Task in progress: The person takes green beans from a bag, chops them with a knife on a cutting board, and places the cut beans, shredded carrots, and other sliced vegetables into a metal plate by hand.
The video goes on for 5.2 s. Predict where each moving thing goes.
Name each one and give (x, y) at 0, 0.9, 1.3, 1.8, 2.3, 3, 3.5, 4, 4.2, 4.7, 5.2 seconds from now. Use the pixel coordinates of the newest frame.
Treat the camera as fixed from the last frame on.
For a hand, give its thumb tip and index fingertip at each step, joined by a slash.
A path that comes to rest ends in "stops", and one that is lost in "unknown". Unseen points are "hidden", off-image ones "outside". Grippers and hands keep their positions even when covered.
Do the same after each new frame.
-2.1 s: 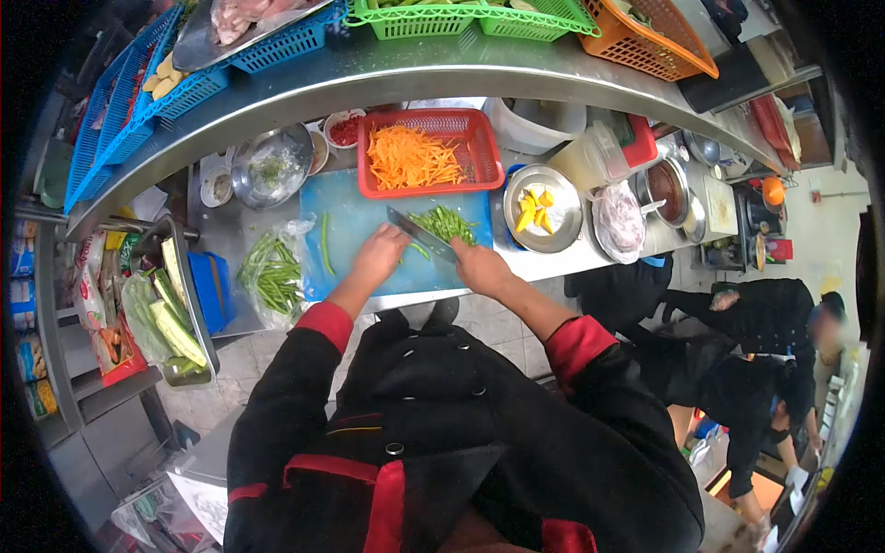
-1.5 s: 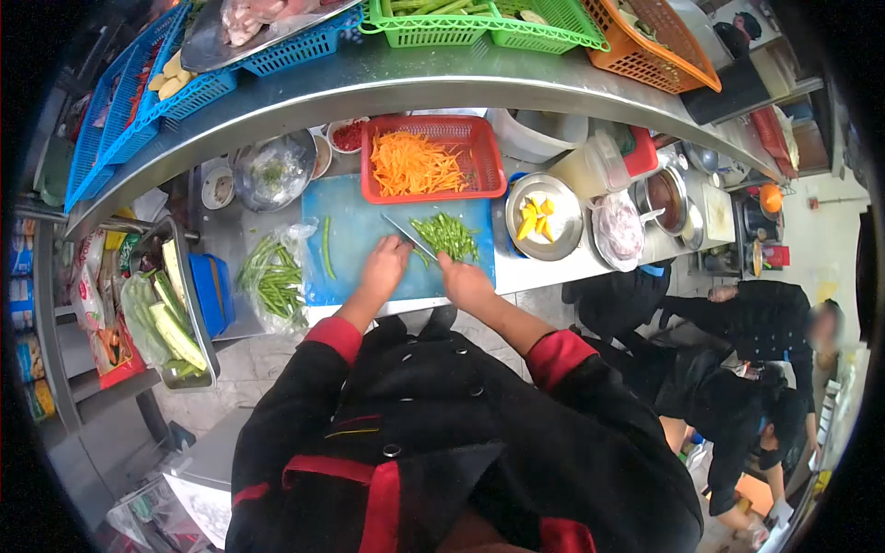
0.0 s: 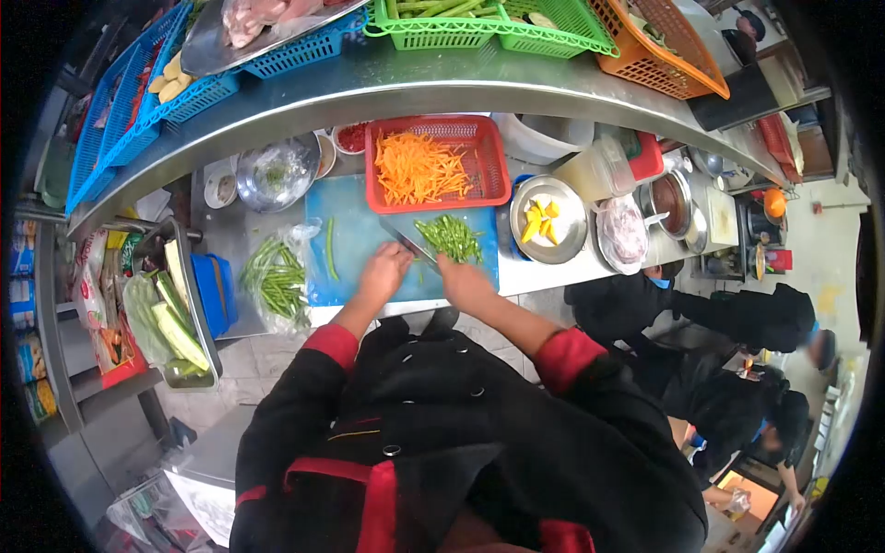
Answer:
cleaver with brown handle: (415, 247) (419, 256) (414, 265) (432, 247) (429, 259) (426, 259) (406, 248) (409, 252) (418, 259) (399, 246) (400, 246)
green bean: (330, 249) (330, 249) (329, 238) (420, 267) (425, 267) (420, 267) (407, 263) (412, 264) hidden hidden hidden
left hand: (407, 260)/(409, 255) (406, 267)/(411, 261) (340, 251)/(335, 237) (407, 263)/(411, 257) (414, 267)/(418, 261) (414, 267)/(417, 260) (396, 266)/(398, 258) (400, 264)/(406, 254) (400, 264)/(404, 255) (388, 259)/(387, 254) (397, 266)/(400, 260)
right hand: (445, 273)/(443, 260) (453, 275)/(448, 263) (447, 292)/(445, 277) (469, 271)/(465, 253) (468, 281)/(463, 269) (467, 287)/(461, 274) (451, 272)/(443, 259) (449, 278)/(443, 266) (450, 284)/(444, 273) (437, 269)/(430, 256) (440, 266)/(432, 251)

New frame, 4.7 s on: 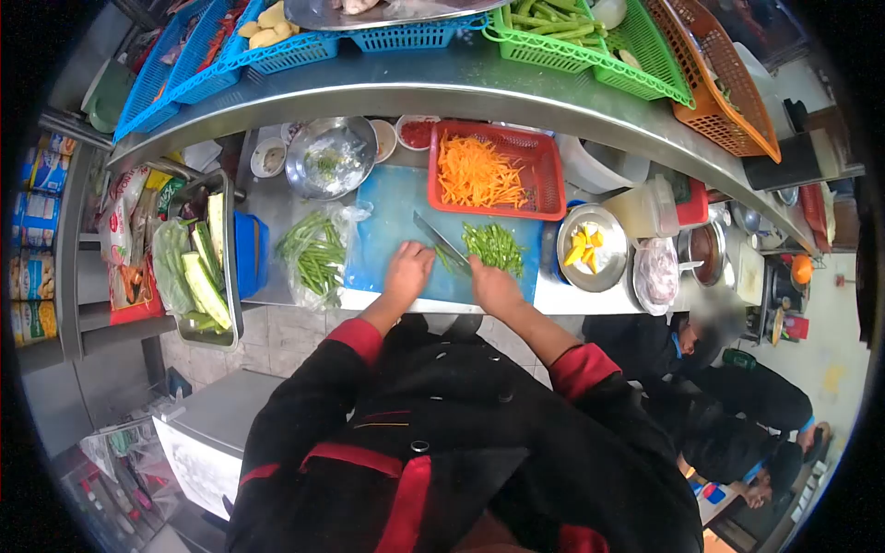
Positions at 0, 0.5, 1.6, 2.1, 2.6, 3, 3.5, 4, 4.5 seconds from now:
cleaver with brown handle: (447, 246) (448, 247) (452, 257) (439, 248) (521, 270) (519, 326) (482, 281) (553, 205) (552, 217)
pile of chopped green beans: (494, 247) (494, 247) (494, 247) (494, 247) (486, 250) (484, 262) (486, 261) (549, 178) (519, 183)
left hand: (433, 256)/(434, 252) (441, 265)/(445, 260) (440, 262)/(440, 259) (439, 270)/(441, 264) (469, 257)/(465, 225) (493, 257)/(502, 226) (505, 274)/(508, 246) (570, 170)/(567, 154) (525, 146)/(517, 132)
right hand: (479, 275)/(475, 262) (483, 273)/(479, 257) (485, 285)/(482, 270) (470, 287)/(467, 271) (523, 316)/(530, 300) (510, 354)/(515, 346) (466, 304)/(470, 296) (539, 230)/(540, 221) (539, 262)/(543, 247)

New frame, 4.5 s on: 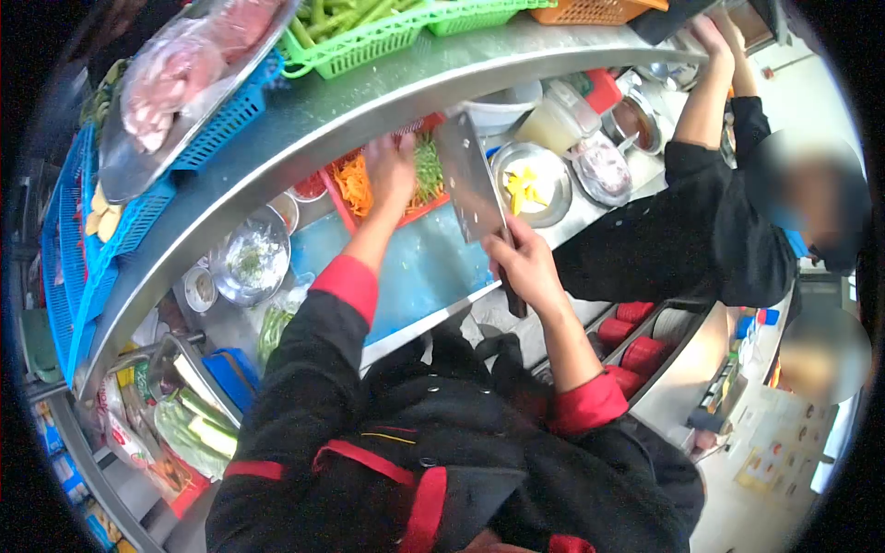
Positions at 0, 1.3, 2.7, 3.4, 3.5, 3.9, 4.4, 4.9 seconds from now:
cleaver with brown handle: (474, 187) (440, 263) stops
round metal plate: (530, 184) (562, 168) (350, 287) (347, 268) (342, 275) (358, 280) (368, 308) (367, 299)
yellow squash pieces: (523, 189) (554, 171) hidden hidden hidden hidden hidden hidden
handful of chopped green beans: hidden hidden (426, 160) (339, 276) (334, 281) (355, 286) stops
handful of shredded carrots: hidden hidden hidden hidden (358, 187) (363, 179) (369, 312) (369, 304)
left hand: (410, 134)/(396, 126) (480, 241)/(477, 225) (332, 321)/(328, 311) (316, 296)/(323, 289) (312, 305)/(319, 294) (333, 310)/(338, 303) (350, 343)/(353, 329) (359, 333)/(350, 326)
right hand: (487, 239)/(483, 221) (596, 183)/(602, 176) (417, 159)/(406, 148) (366, 178)/(350, 158) (364, 193)/(354, 170) (374, 179)/(360, 172) (373, 179)/(359, 159) (374, 244)/(363, 237)

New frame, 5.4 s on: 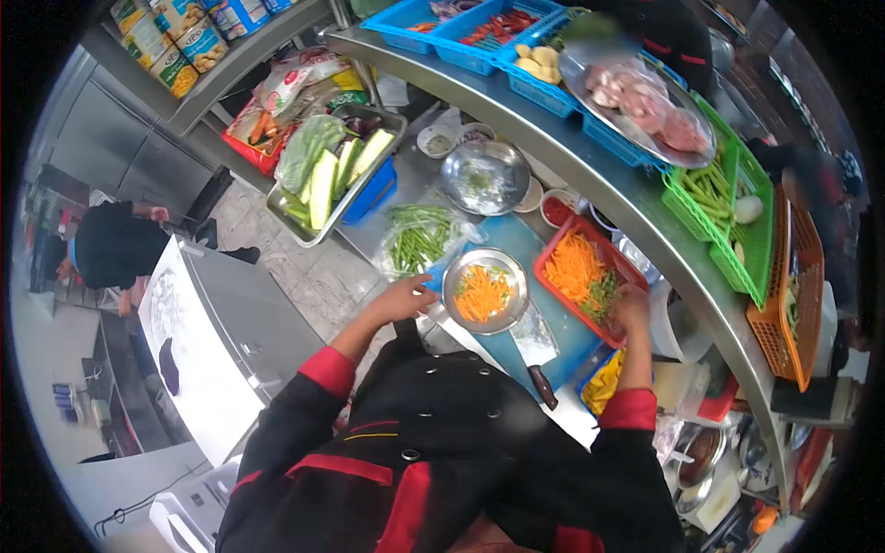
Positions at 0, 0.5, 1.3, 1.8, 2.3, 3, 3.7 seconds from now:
handful of sliced tomato and onion: hidden (424, 23) (419, 20) (470, 15) (478, 120) (482, 277) (464, 277)
left hand: (433, 292)/(428, 275) (328, 120)/(336, 102) (362, 47)/(370, 18) (357, 51)/(366, 21) (287, 126)/(297, 104) (284, 211)/(295, 219) (296, 255)/(303, 260)
right hand: (613, 295)/(619, 287) (501, 279)/(504, 267) (407, 34)/(417, 31) (472, 23)/(480, 21) (402, 2)/(410, 2) (498, 262)/(495, 257) (468, 308)/(460, 302)

